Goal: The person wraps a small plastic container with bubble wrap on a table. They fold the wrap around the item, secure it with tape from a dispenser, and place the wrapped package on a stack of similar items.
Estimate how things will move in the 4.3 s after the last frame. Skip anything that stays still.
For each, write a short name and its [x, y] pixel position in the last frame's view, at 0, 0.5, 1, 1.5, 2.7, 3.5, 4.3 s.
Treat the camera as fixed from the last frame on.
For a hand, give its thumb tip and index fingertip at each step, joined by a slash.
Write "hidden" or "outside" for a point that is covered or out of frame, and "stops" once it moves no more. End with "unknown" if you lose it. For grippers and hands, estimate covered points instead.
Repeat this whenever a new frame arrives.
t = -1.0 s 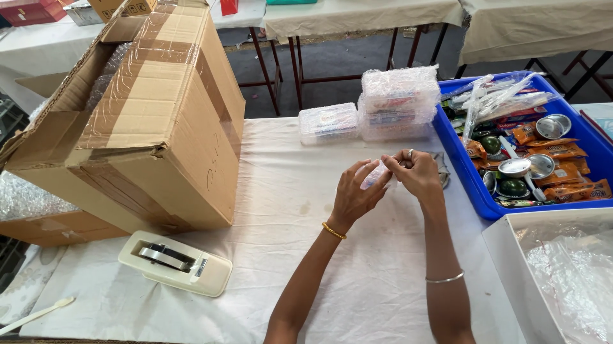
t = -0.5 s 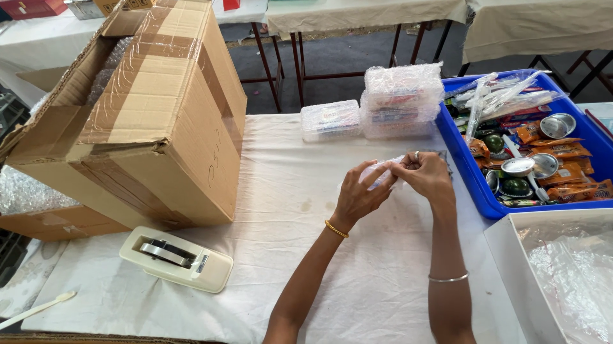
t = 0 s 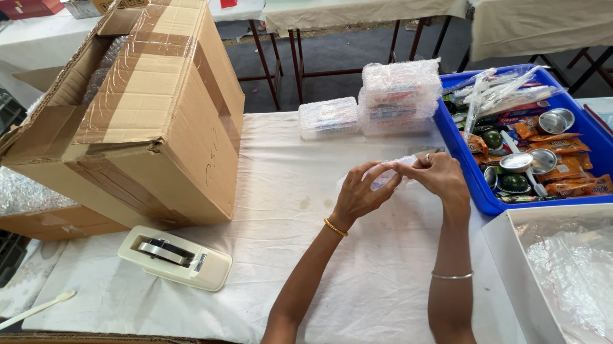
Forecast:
bubble-wrapped plastic container: [383, 174] [386, 174] [388, 173] [388, 171] [363, 141] [339, 100] [341, 104]
left hand: [393, 184]/[399, 177] [391, 185]/[397, 183] [390, 186]/[394, 179] [388, 186]/[388, 175] [330, 186]/[313, 171] [331, 183]/[328, 188] [330, 182]/[327, 187]
right hand: [397, 167]/[414, 176] [392, 167]/[415, 180] [395, 170]/[422, 183] [401, 171]/[418, 164] [380, 155]/[390, 129] [331, 116]/[322, 108] [342, 119]/[332, 104]

